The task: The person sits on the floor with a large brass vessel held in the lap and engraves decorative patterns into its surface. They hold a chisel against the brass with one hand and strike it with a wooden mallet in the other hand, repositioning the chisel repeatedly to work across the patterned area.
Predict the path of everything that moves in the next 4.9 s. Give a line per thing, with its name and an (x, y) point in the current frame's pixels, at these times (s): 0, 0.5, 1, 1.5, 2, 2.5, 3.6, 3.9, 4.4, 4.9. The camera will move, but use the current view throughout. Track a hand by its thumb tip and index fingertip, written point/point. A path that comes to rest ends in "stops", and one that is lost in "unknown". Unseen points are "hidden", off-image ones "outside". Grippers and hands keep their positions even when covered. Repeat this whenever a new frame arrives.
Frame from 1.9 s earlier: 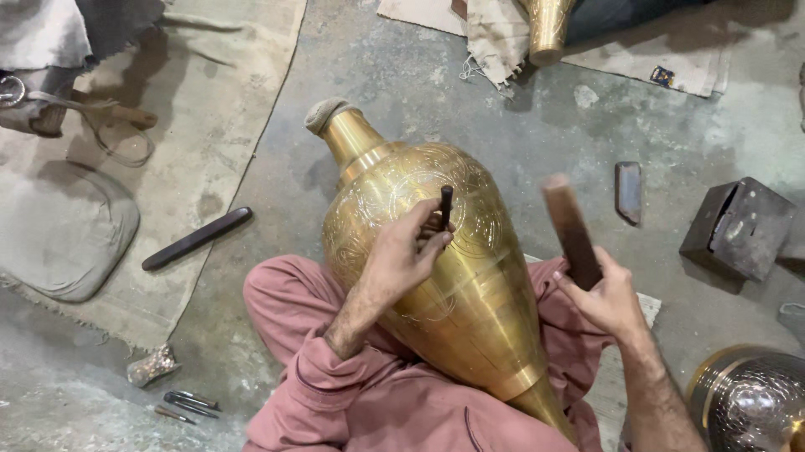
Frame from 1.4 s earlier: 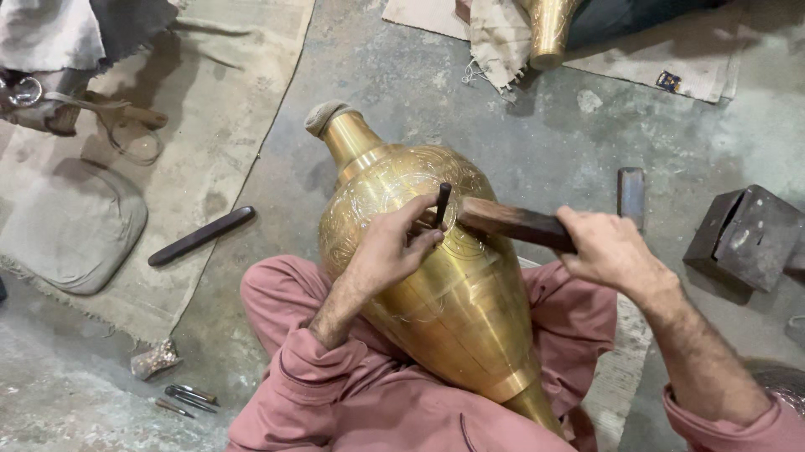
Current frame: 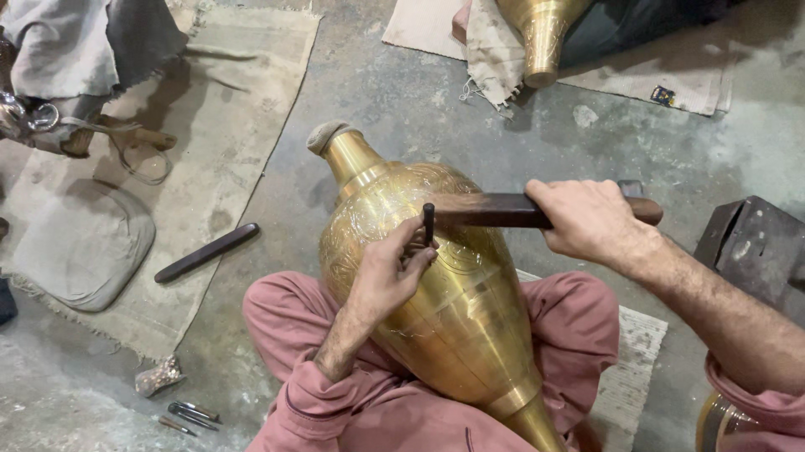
small dark metal chisel: (429, 226) (418, 233) (397, 266) (402, 255) (407, 244) (417, 239) (445, 235) (465, 243) (480, 275) (399, 265)
flat wooden mallet stick: (535, 211) (530, 183) (501, 194) (452, 251) (484, 187) (506, 172) (515, 208) (571, 224) (548, 294) (530, 247)
left hand: (432, 254)/(425, 219) (423, 260)/(410, 227) (420, 270)/(404, 262) (420, 276)/(405, 262) (422, 257)/(415, 242) (426, 261)/(418, 236) (441, 259)/(437, 246) (449, 265)/(466, 236) (435, 277)/(474, 270) (418, 275)/(402, 261)
right hand: (551, 220)/(540, 198) (538, 195)/(526, 174) (514, 193)/(504, 183) (454, 245)/(470, 228) (498, 182)/(490, 169) (516, 192)/(516, 165) (531, 222)/(519, 195) (537, 250)/(547, 236) (528, 298)/(546, 276) (547, 257)/(533, 236)

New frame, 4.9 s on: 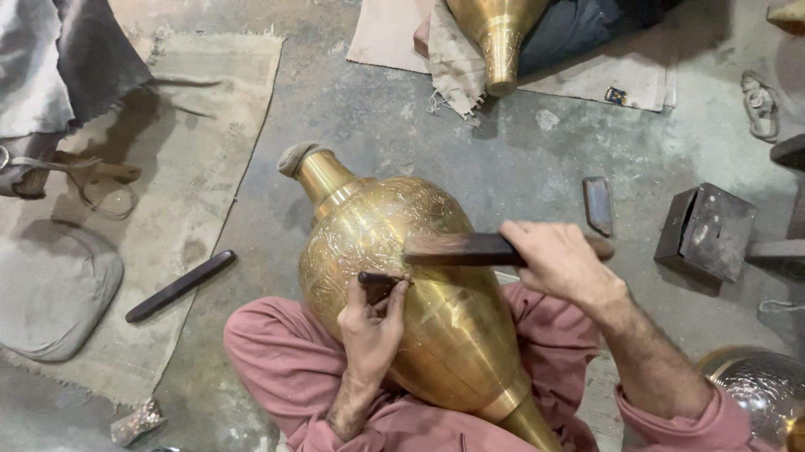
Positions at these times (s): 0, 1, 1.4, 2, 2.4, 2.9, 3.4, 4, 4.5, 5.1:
small dark metal chisel: (381, 279) (411, 257) (418, 251) (409, 260) (398, 268) (413, 243) (418, 245) (398, 251) (394, 278) (392, 290)
flat wooden mallet stick: (507, 249) (479, 212) (497, 218) (476, 209) (474, 214) (491, 219) (485, 201) (465, 180) (470, 209) (470, 217)
left hand: (401, 287)/(384, 274) (411, 276)/(411, 254) (419, 277)/(415, 263) (413, 279)/(405, 252) (412, 281)/(401, 274) (417, 269)/(407, 230) (423, 267)/(415, 242) (409, 272)/(393, 242) (407, 282)/(389, 264) (410, 283)/(391, 271)
right hand: (524, 257)/(509, 238) (494, 214)/(480, 197) (511, 229)/(496, 201) (497, 214)/(476, 196) (489, 211)/(477, 198) (497, 229)/(500, 209) (498, 215)/(489, 205) (476, 205)/(480, 187) (471, 204)/(468, 195) (469, 215)/(460, 204)

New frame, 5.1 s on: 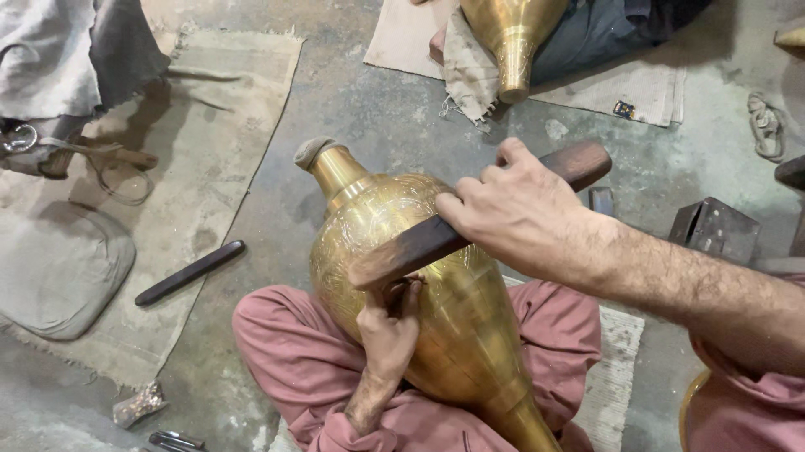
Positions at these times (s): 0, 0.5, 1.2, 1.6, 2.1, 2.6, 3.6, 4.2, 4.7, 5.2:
small dark metal chisel: (399, 285) hidden hidden (406, 270) (432, 253) (426, 253) (418, 244) (416, 248) stops
flat wooden mallet stick: (479, 216) (468, 231) (444, 254) (448, 222) (500, 213) (491, 194) (497, 232) (472, 199) (482, 185) (480, 172)
left hand: (416, 279)/(398, 267) (417, 282)/(403, 269) (422, 286)/(400, 269) (423, 279)/(415, 262) (434, 275)/(435, 261) (430, 274)/(426, 248) (427, 267)/(417, 228) (423, 271)/(415, 237) stops
right hand: (478, 214)/(470, 202) (454, 229)/(455, 212) (458, 240)/(455, 231) (470, 224)/(457, 201) (513, 222)/(496, 200) (500, 221)/(504, 196) (502, 257)/(510, 229) (481, 223)/(489, 195) (483, 227)/(487, 195) (479, 223)/(483, 187)

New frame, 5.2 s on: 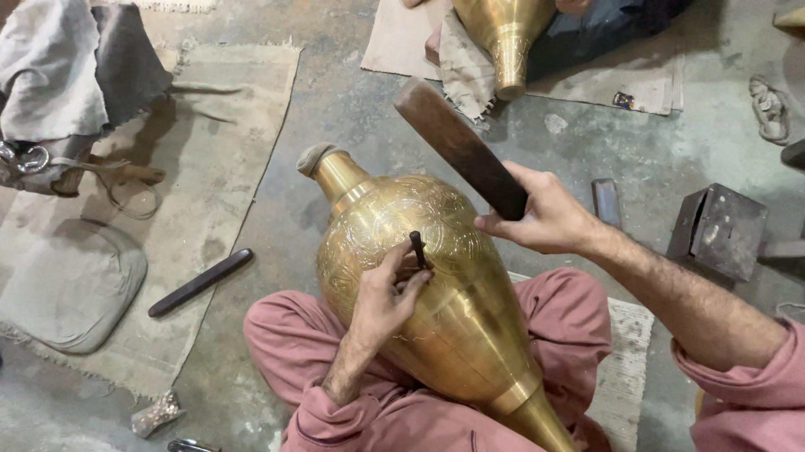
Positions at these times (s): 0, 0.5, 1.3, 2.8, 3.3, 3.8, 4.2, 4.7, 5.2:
small dark metal chisel: (419, 250) (419, 257) (413, 262) hidden hidden hidden (413, 334) (413, 314) (388, 277)
flat wooden mallet stick: (481, 169) (482, 215) (466, 203) (492, 280) (468, 286) (480, 281) (470, 276) (487, 291) (501, 238)
left hand: (426, 273)/(414, 236) (427, 277)/(418, 256) (420, 283)/(409, 249) (437, 310)/(427, 302) (435, 316)/(423, 306) (434, 314)/(423, 302) (432, 311)/(419, 297) (432, 310)/(419, 292) (407, 287)/(390, 249)
right hand: (481, 220)/(484, 184) (507, 224)/(496, 206) (487, 223)/(491, 197) (472, 255)/(481, 247) (488, 250)/(481, 237) (471, 256)/(474, 245) (475, 259)/(467, 242) (477, 265)/(477, 252) (504, 267)/(509, 240)

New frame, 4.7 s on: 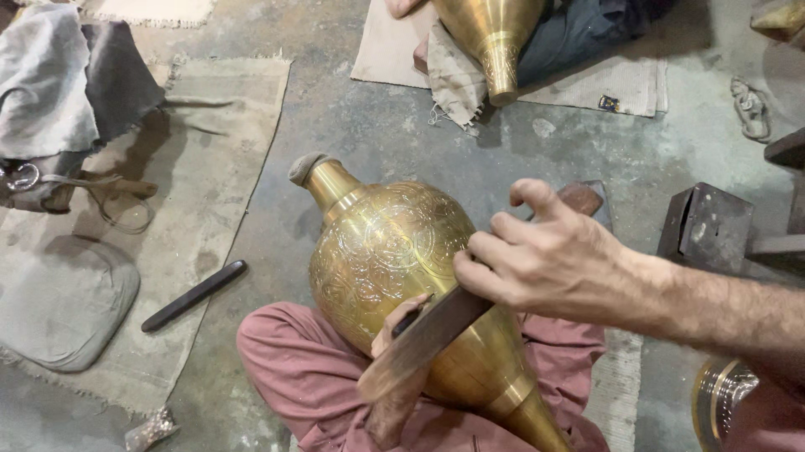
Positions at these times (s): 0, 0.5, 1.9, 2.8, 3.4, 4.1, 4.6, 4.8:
small dark metal chisel: (407, 320) (382, 284) (414, 260) (410, 265) (408, 267) (412, 274) (405, 275) (396, 284)
flat wooden mallet stick: (478, 294) (493, 242) (475, 219) (460, 207) (469, 227) (453, 210) (458, 226) (444, 219)
left hand: (427, 315)/(413, 297) (401, 294)/(383, 256) (419, 285)/(412, 249) (416, 288)/(406, 255) (419, 289)/(410, 258) (414, 296)/(408, 266) (413, 297)/(402, 272) (414, 300)/(397, 281)
right hand: (467, 269)/(468, 255) (497, 271)/(500, 243) (500, 228)/(491, 209) (473, 238)/(475, 209) (489, 233)/(487, 217) (473, 238)/(480, 205) (492, 232)/(480, 214) (485, 233)/(475, 210)

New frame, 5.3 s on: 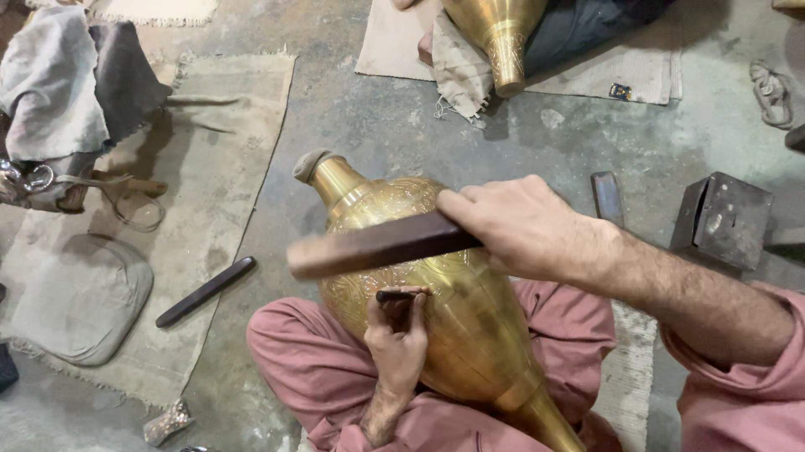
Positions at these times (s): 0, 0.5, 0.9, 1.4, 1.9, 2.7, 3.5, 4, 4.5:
small dark metal chisel: (398, 295) (416, 273) (438, 265) (465, 282) (472, 284) (468, 286) (413, 272) (413, 286) (407, 277)
flat wooden mallet stick: (434, 235) (477, 223) (503, 236) (549, 278) (535, 301) (551, 288) (496, 225) (457, 236) (495, 224)
left hand: (420, 299)/(404, 291) (424, 289)/(418, 269) (438, 286)/(437, 270) (441, 299)/(470, 277) (449, 303)/(472, 282) (446, 301)/(476, 279) (424, 292)/(412, 264) (427, 300)/(416, 287) (422, 292)/(413, 274)
right hand: (479, 239)/(457, 212) (507, 217)/(484, 203) (538, 245)/(527, 227) (540, 290)/(549, 271) (535, 321)/(545, 302) (541, 301)/(550, 281) (527, 238)/(518, 213) (491, 239)/(468, 218) (525, 227)/(506, 209)

